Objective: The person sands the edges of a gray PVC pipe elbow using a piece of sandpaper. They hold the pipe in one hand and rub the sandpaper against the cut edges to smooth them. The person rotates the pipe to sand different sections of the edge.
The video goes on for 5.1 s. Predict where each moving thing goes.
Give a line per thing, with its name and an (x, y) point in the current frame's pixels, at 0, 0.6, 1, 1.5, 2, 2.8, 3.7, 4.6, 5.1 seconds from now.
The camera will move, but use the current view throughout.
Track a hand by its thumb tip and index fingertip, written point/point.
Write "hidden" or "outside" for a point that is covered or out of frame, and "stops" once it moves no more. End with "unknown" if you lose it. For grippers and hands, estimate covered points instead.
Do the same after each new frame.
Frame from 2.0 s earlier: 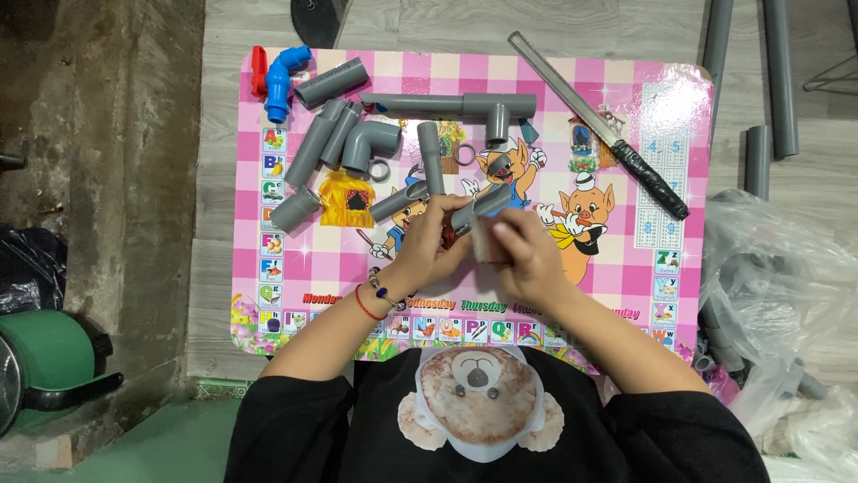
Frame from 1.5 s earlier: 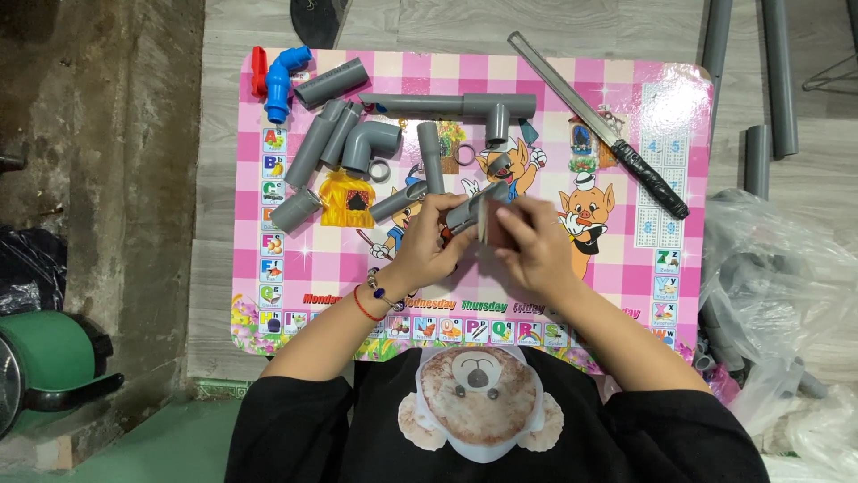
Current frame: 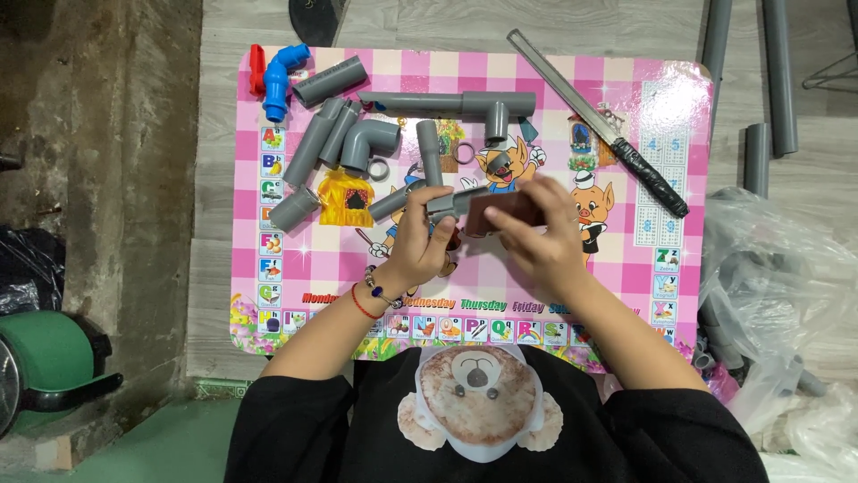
short gray angle-cut PVC pipe: (453, 204) (454, 202) (450, 200) (451, 214) (445, 223) (450, 240) (438, 244) (447, 246) (445, 246)
folded brown sandpaper: (500, 213) (497, 216) (505, 206) (574, 161) (487, 241) (493, 241) (478, 246) (482, 237) (491, 236)
left hand: (447, 215)/(451, 190) (449, 213)/(453, 190) (437, 211)/(445, 188) (444, 227)/(446, 197) (444, 224)/(455, 205) (440, 211)/(466, 206) (434, 212)/(453, 215) (449, 220)/(478, 207) (459, 206)/(494, 198)
right hand: (495, 223)/(484, 210) (491, 229)/(478, 214) (498, 218)/(489, 202) (558, 183)/(567, 156) (491, 245)/(475, 240) (503, 248)/(484, 238) (489, 256)/(471, 244) (490, 240)/(476, 237) (486, 242)/(484, 230)

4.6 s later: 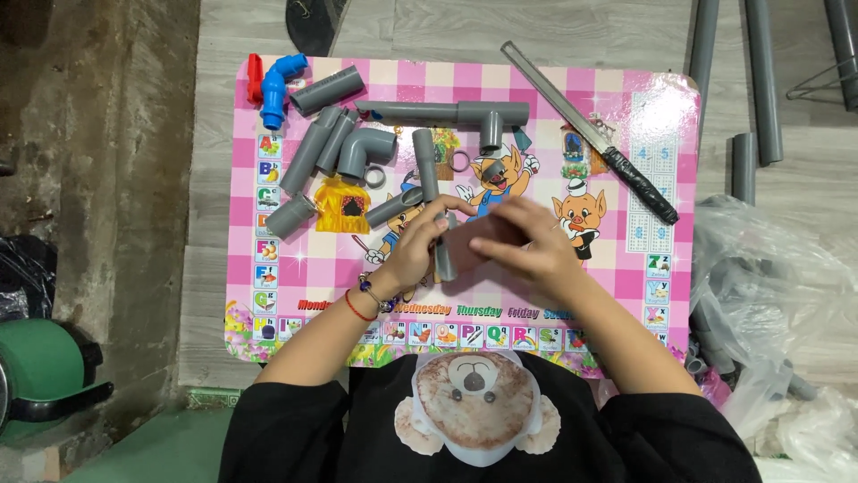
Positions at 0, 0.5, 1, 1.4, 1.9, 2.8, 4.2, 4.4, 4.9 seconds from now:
short gray angle-cut PVC pipe: (442, 251) (441, 251) (441, 243) (437, 243) (436, 234) (435, 233) (465, 196) (472, 193) (473, 185)
folded brown sandpaper: (477, 241) (486, 240) (490, 228) (475, 242) (483, 233) (484, 227) (502, 222) (498, 218) (493, 220)
left hand: (445, 225)/(473, 212) (454, 212)/(488, 204) (449, 209)/(486, 200) (468, 210)/(486, 209) (445, 201)/(479, 200) (444, 196)/(477, 200) (462, 216)/(464, 178) (457, 208)/(466, 179) (446, 205)/(454, 173)
right hand: (485, 245)/(472, 242) (481, 247)/(479, 235) (492, 230)/(483, 226) (487, 244)/(471, 243) (494, 231)/(477, 230) (494, 226)/(478, 225) (515, 221)/(493, 212) (509, 231)/(494, 214) (486, 240)/(483, 205)

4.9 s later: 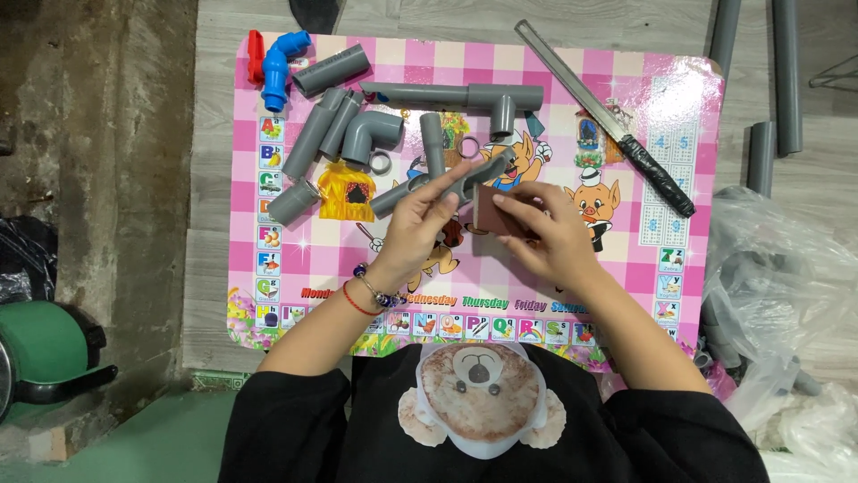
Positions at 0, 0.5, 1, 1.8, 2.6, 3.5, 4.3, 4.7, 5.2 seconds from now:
short gray angle-cut PVC pipe: (484, 174) (484, 191) (482, 189) (483, 180) (490, 191) (480, 181) (488, 196) stops
folded brown sandpaper: (504, 212) (505, 219) (504, 215) (511, 213) (494, 233) (525, 210) (517, 204) (548, 198) (540, 187)
left hand: (456, 195)/(465, 161) (475, 212)/(489, 171) (473, 209)/(483, 169) (467, 207)/(472, 165) (471, 212)/(482, 180) (461, 199)/(472, 167) (474, 207)/(486, 180) (469, 202)/(483, 176) (477, 212)/(483, 180)
right hand: (496, 232)/(494, 196) (500, 233)/(493, 205) (500, 229)/(492, 203) (508, 235)/(501, 200) (496, 234)/(483, 226) (525, 208)/(513, 205) (524, 206)/(512, 195) (540, 202)/(544, 183) (539, 193)/(530, 173)

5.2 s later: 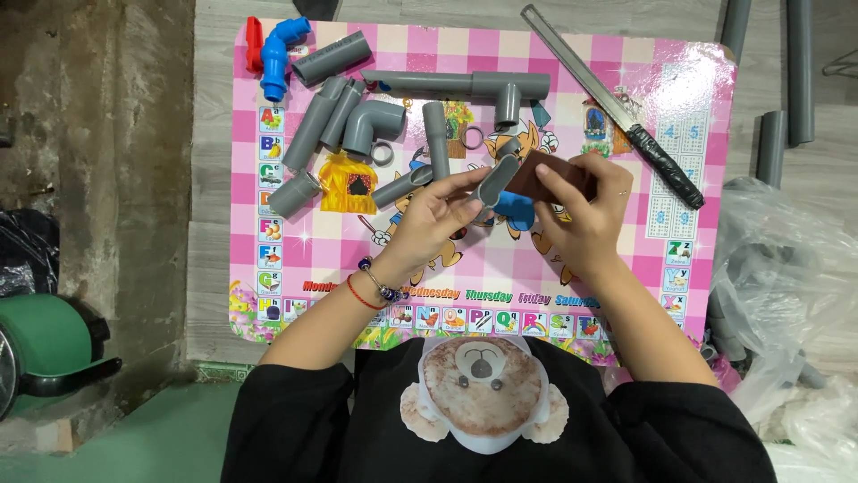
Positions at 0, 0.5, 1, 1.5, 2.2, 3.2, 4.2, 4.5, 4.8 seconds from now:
short gray angle-cut PVC pipe: (495, 182) (495, 183) (497, 184) (491, 196) (492, 189) (483, 201) (482, 201) (482, 202) (498, 192)
folded brown sandpaper: (544, 178) (532, 185) (576, 156) (541, 186) (549, 163) (524, 193) (530, 185) (524, 187) (564, 175)
left hand: (480, 204)/(486, 172) (483, 206)/(488, 173) (476, 200)/(487, 170) (462, 187)/(488, 174) (465, 190)/(480, 172) (489, 208)/(493, 176) (488, 209)/(493, 180) (490, 209)/(495, 179) (485, 202)/(494, 176)
right hand: (543, 184)/(535, 164) (526, 192)/(529, 172) (561, 172)/(579, 140) (537, 192)/(534, 175) (548, 176)/(543, 154) (509, 217)/(518, 180) (519, 205)/(526, 171) (515, 208)/(520, 175) (552, 202)/(571, 157)

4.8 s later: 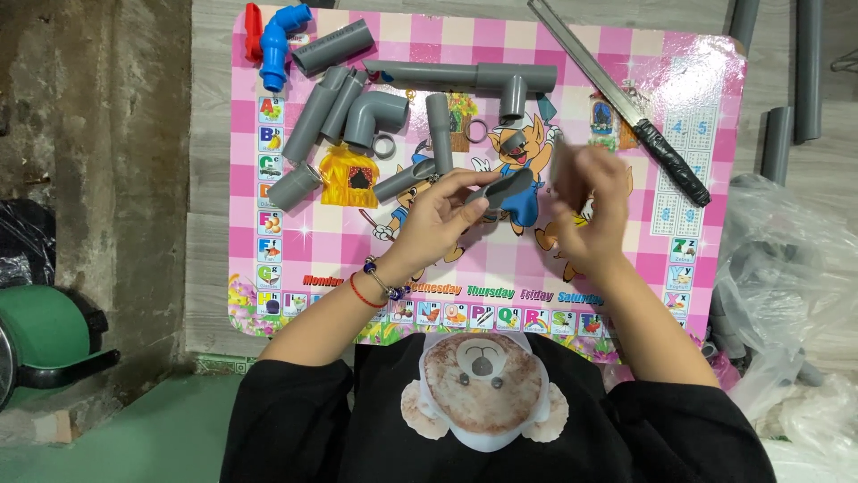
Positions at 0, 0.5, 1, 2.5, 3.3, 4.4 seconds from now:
folded brown sandpaper: (566, 172) (534, 195) (528, 203) (514, 219) (543, 183) (537, 184)
left hand: (486, 199)/(495, 173) (477, 196)/(493, 179) (477, 198)/(493, 180) (482, 200)/(495, 183) (473, 196)/(481, 171) (494, 223)/(497, 179)
right hand: (553, 200)/(573, 153) (531, 196)/(527, 184) (533, 195)/(524, 186) (510, 218)/(504, 217) (533, 192)/(535, 174) (530, 193)/(532, 173)

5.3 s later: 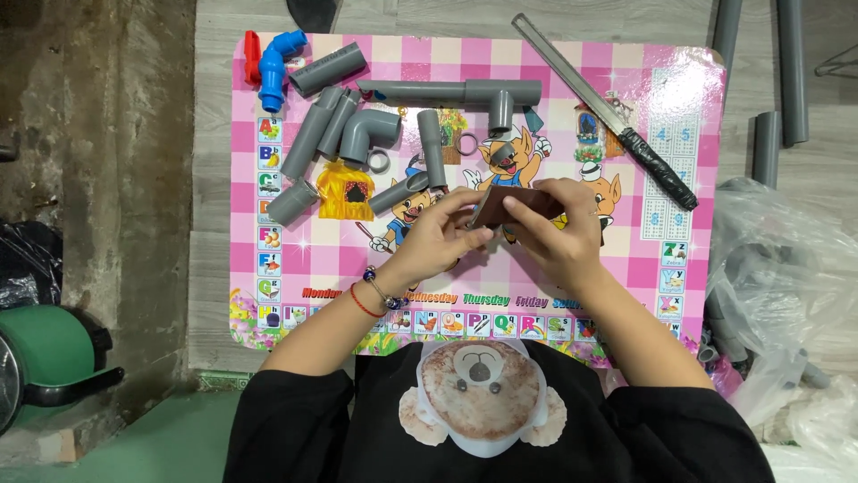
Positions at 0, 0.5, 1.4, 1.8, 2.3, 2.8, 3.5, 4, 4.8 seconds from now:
left hand: (491, 234)/(493, 196) (484, 226)/(489, 190) (487, 229)/(494, 191) (494, 242)/(496, 196) (492, 237)/(494, 191) (492, 238)/(497, 195) (493, 235)/(478, 189) (495, 243)/(480, 201) (491, 238)/(477, 206)
right hand: (510, 212)/(506, 199) (517, 202)/(516, 187) (512, 212)/(514, 196) (503, 224)/(510, 199) (525, 204)/(521, 190) (519, 213)/(517, 197) (516, 214)/(517, 198) (517, 218)/(533, 188) (522, 213)/(534, 176)

